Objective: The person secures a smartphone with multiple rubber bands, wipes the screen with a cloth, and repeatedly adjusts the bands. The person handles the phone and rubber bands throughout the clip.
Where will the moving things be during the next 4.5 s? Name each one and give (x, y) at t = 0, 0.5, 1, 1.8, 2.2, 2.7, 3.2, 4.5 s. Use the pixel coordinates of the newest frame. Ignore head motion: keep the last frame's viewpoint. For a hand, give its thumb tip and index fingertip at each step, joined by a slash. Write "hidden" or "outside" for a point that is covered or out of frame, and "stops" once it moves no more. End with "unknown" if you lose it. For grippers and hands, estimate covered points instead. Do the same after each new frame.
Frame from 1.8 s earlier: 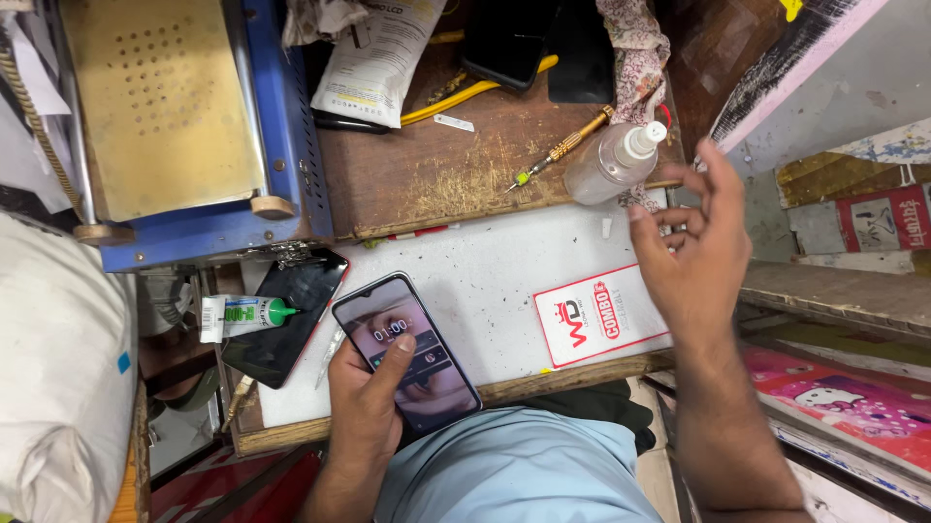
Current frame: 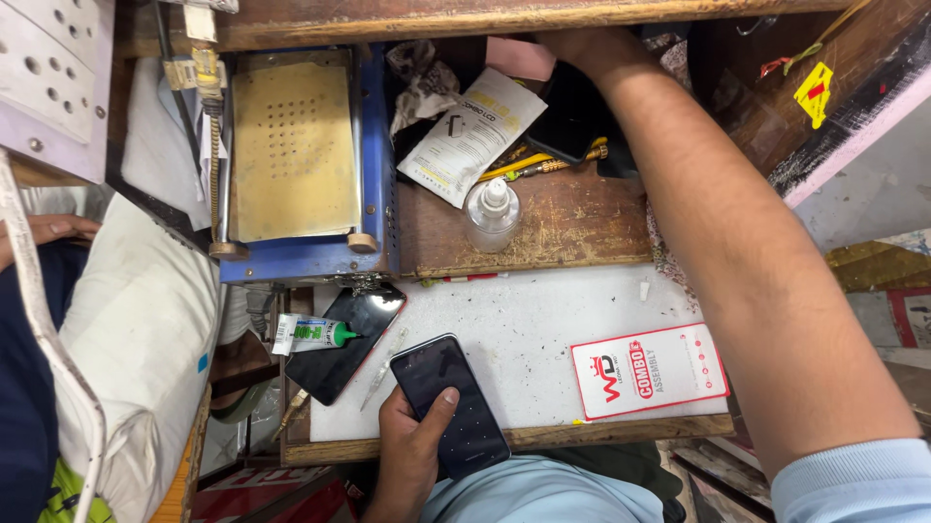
blue-edged smartphone: (449, 405) (453, 405) (444, 409) (471, 425) (518, 451) (477, 393) (473, 382) (545, 438)
pink rubber band: hidden hidden hidden (547, 366) (561, 394) (491, 382) (491, 388) (565, 439)
left hand: (451, 392)/(453, 378) (453, 393)/(455, 377) (447, 398)/(449, 380) (480, 419)/(475, 384) (519, 445)/(530, 404) (483, 381)/(470, 342) (470, 388)/(454, 347) (539, 413)/(551, 382)

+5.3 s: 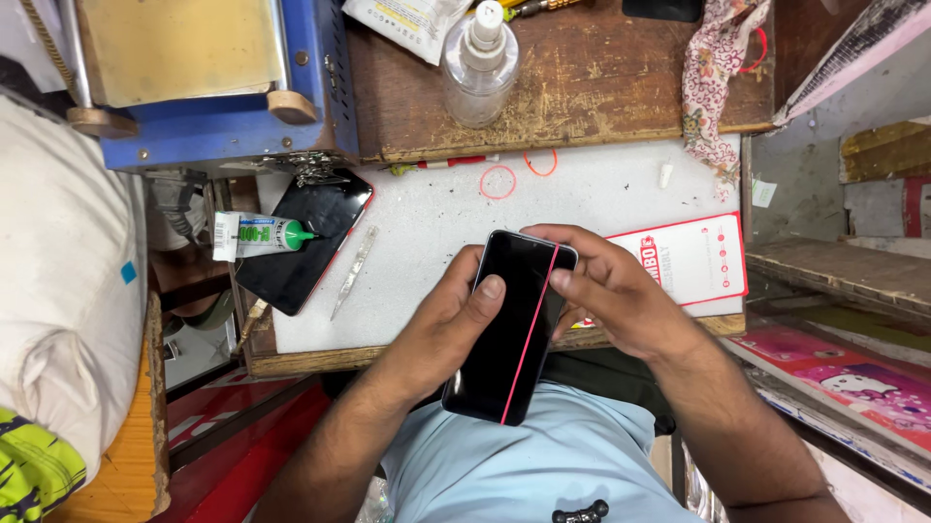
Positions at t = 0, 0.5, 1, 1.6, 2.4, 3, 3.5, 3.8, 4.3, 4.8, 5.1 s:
blue-edged smartphone: (509, 327) (508, 261) (375, 341) (439, 334) (329, 261) (550, 335) (549, 373) (532, 366) (494, 289) (510, 327) (568, 292)
pink rubber band: (529, 334) (517, 283) (360, 364) (412, 338) (308, 299) (433, 337) (522, 364) (510, 358) (484, 312) (494, 337) (551, 295)
pink rubber band: (498, 182) (498, 182) (498, 182) (488, 234) (359, 264) (456, 317) (567, 377) (555, 369) (497, 273) (535, 321) (594, 292)
left hand: (485, 279)/(511, 262) (460, 348)/(429, 321) (333, 315)/(340, 288) (438, 309)/(425, 263) (281, 251)/(270, 202) (551, 344)/(542, 313) (555, 363)/(552, 317) (544, 351)/(534, 298) (427, 291)/(408, 239) (457, 283)/(463, 244) (499, 132)/(439, 34)
right hand: (566, 279)/(534, 233) (581, 255)/(563, 220) (530, 295)/(505, 280) (501, 223)/(504, 229) (609, 346)/(578, 351) (604, 302)/(557, 295) (641, 286)/(588, 300) (596, 272)/(560, 281) (591, 297)/(554, 266) (557, 292)/(478, 313) (623, 272)/(534, 274)

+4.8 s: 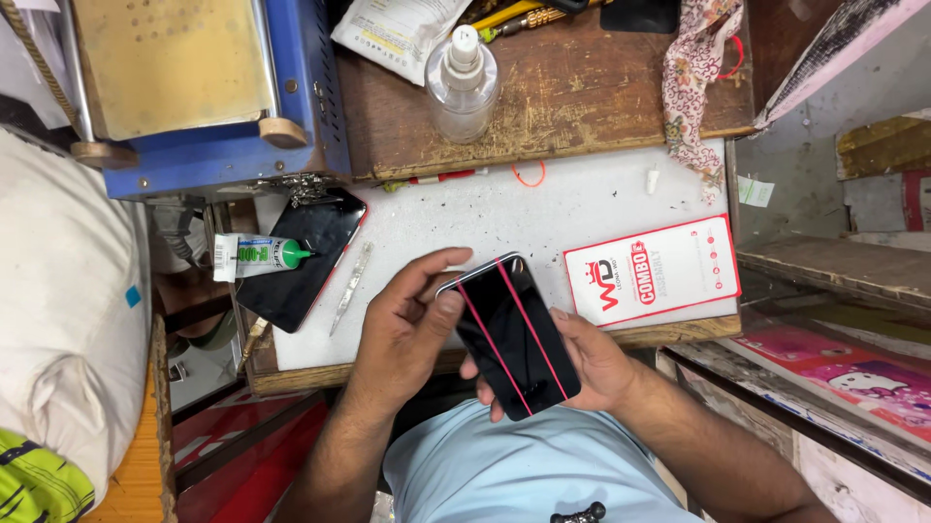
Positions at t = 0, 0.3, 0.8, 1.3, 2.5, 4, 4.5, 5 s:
blue-edged smartphone: (509, 337) (565, 301) (579, 300) (580, 302) (627, 258) (620, 264) (630, 265) (639, 261)
pink rubber band: (493, 347) (548, 305) (562, 302) (563, 303) (608, 258) (600, 263) (610, 265) (620, 260)
pink rubber band: (532, 330) (594, 301) (615, 300) (615, 301) (662, 260) (647, 267) (662, 270) (672, 264)
pink floral cloth: (691, 84) (691, 84) (691, 84) (691, 84) (691, 84) (434, 252) (491, 141) (481, 217)
clear spray bottle: (463, 86) (463, 86) (463, 86) (463, 86) (463, 86) (463, 86) (463, 86) (512, 78)
left hand: (456, 295)/(461, 257) (491, 150)/(429, 63) unknown
right hand: (554, 302)/(478, 324) (618, 280)/(532, 285) (642, 275)/(553, 263) (641, 275)/(554, 261) (682, 242)/(599, 227) (678, 250)/(592, 233) (694, 253)/(600, 233) (702, 247)/(605, 230)

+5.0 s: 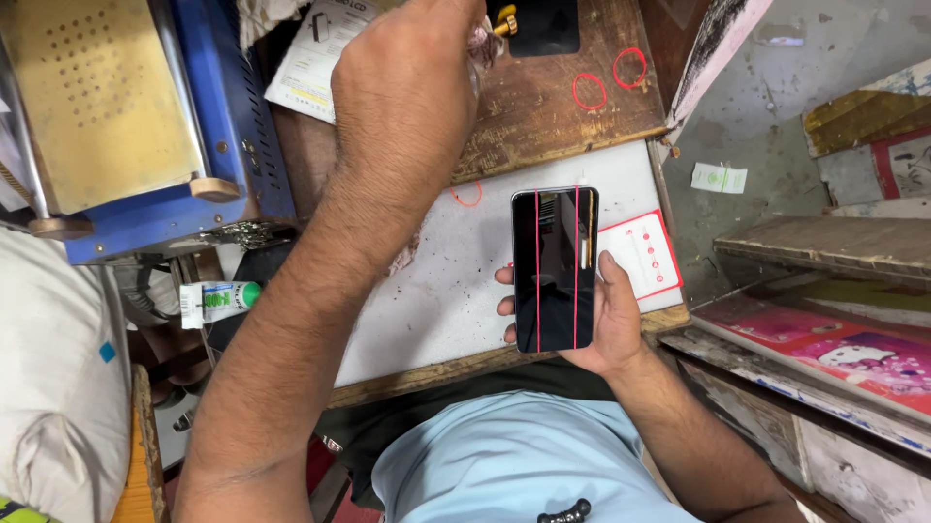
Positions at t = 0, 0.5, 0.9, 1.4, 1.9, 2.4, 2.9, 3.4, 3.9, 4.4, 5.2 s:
blue-edged smartphone: (556, 270) (549, 270) (546, 261) (542, 267) (469, 276) (468, 267) (472, 277) (462, 295) (477, 263) (495, 242) (507, 245)
pink rubber band: (538, 272) (531, 272) (530, 264) (523, 268) (452, 278) (449, 270) (457, 280) (445, 300) (460, 263) (472, 241) (489, 239)
pink rubber band: (576, 269) (568, 269) (567, 260) (565, 265) (491, 273) (488, 264) (494, 271) (483, 288) (498, 259) (515, 244) (529, 253)
pink floral cloth: (407, 250) (406, 221) (395, 221) (344, 168) (403, 339) (448, 274) (451, 238) (435, 247) (413, 321) (429, 328) (432, 319)
clear spray bottle: (441, 108) (449, 109) (437, 100) (407, 110) stops
left hand: (447, 34)/(469, 8) (445, 42)/(455, 29) (433, 37)/(449, 28) (267, 142)/(249, 107) (383, 401)/(366, 385) (404, 333)/(404, 309) (394, 288)/(394, 271) (385, 293)/(382, 267) (450, 384)/(450, 372) (455, 369)/(456, 341) (456, 368)/(456, 348)
right hand: (608, 248)/(522, 245) (603, 245)/(521, 241) (600, 247)/(520, 241) (602, 245)/(513, 235) (516, 251)/(436, 255) (514, 248)/(440, 254) (516, 244)/(444, 256) (506, 262)/(438, 275) (525, 239)/(452, 237) (554, 243)/(461, 223) (562, 241)/(470, 226)

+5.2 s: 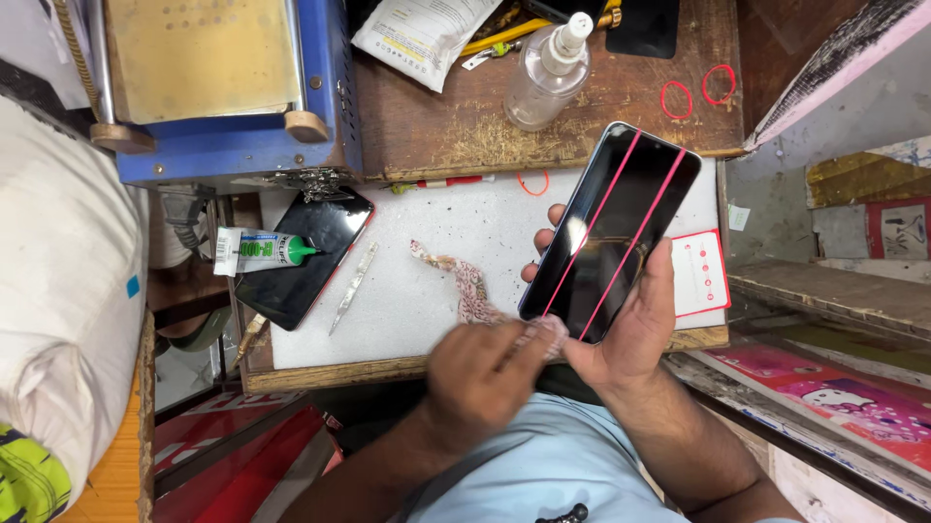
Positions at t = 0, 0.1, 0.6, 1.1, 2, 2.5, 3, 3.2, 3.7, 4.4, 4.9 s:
blue-edged smartphone: (610, 232) (601, 239) (561, 271) (549, 283) (526, 302) (528, 296) (530, 301) (534, 308) (532, 299) (543, 322) (492, 383)
pink rubber band: (591, 224) (579, 235) (541, 272) (531, 286) (523, 359) (489, 261) (486, 258) (525, 355) (504, 277) (525, 329) (503, 403)
pink rubber band: (633, 244) (623, 247) (583, 271) (572, 282) (558, 336) (531, 258) (532, 254) (553, 310) (550, 290) (566, 317) (494, 377)
pink floral cloth: (477, 298) (466, 291) (453, 275) (447, 323) (434, 236) (447, 270) (444, 263) (436, 228) (450, 280) (416, 250) (345, 266)
left hand: (539, 349)/(550, 328) (511, 346)/(521, 327) (527, 328)/(543, 301) (535, 397)/(549, 376) (535, 307)/(550, 266) (559, 341)/(566, 310) (552, 331)/(558, 307) (533, 293)/(537, 265) (557, 347)/(562, 332) (406, 221)/(411, 188) (460, 400)/(446, 357)
right hand: (672, 237)/(570, 207) (660, 244)/(566, 215) (612, 262)/(527, 262) (604, 263)/(521, 257) (601, 260)/(512, 274) (613, 266)/(512, 278) (613, 271)/(515, 282) (609, 273)/(521, 277) (612, 269)/(518, 270) (620, 285)/(510, 283) (574, 339)/(500, 345)

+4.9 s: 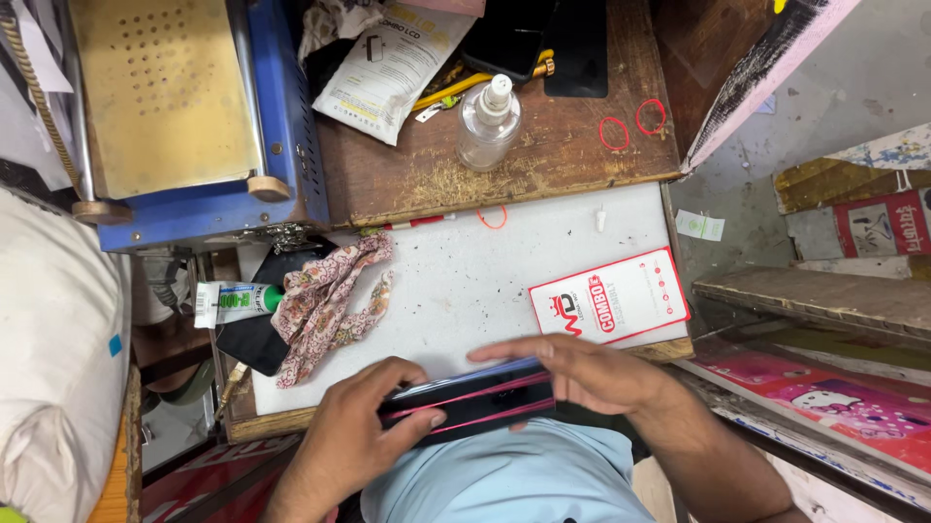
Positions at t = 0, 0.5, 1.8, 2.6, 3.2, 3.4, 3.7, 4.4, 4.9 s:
blue-edged smartphone: (468, 401) (428, 380) (427, 335) (461, 360) (454, 352) (467, 358) (465, 364) (476, 375) (453, 343)
pink rubber band: (480, 420) (406, 379) hidden (438, 359) (433, 362) (447, 355) (440, 360) (460, 360) hidden
pink rubber band: (470, 395) (446, 380) hidden (478, 363) (464, 350) (486, 359) (481, 368) (479, 398) hidden
orange rubber band: (492, 216) (485, 217) (504, 309) (462, 313) (431, 288) (471, 300) (470, 314) (511, 336) (438, 351)
red rubber band: (614, 134) (614, 134) (614, 134) (614, 134) (614, 134) (611, 124) (562, 214) (499, 350) hidden
left hand: (440, 421)/(425, 381) (427, 377)/(424, 348) (427, 354)/(423, 323) (460, 340)/(461, 312) (444, 336)/(443, 294) (472, 357)/(470, 317) (460, 371)/(459, 336) (463, 381)/(470, 353) (427, 374)/(424, 343)
right hand: (537, 350)/(474, 364) (496, 237)/(500, 218) (623, 276)/(587, 279) (508, 317)/(505, 282) (589, 207)/(591, 183) (616, 147)/(627, 135) (577, 226)/(568, 224) (592, 398)/(566, 389) (692, 259)/(591, 237)

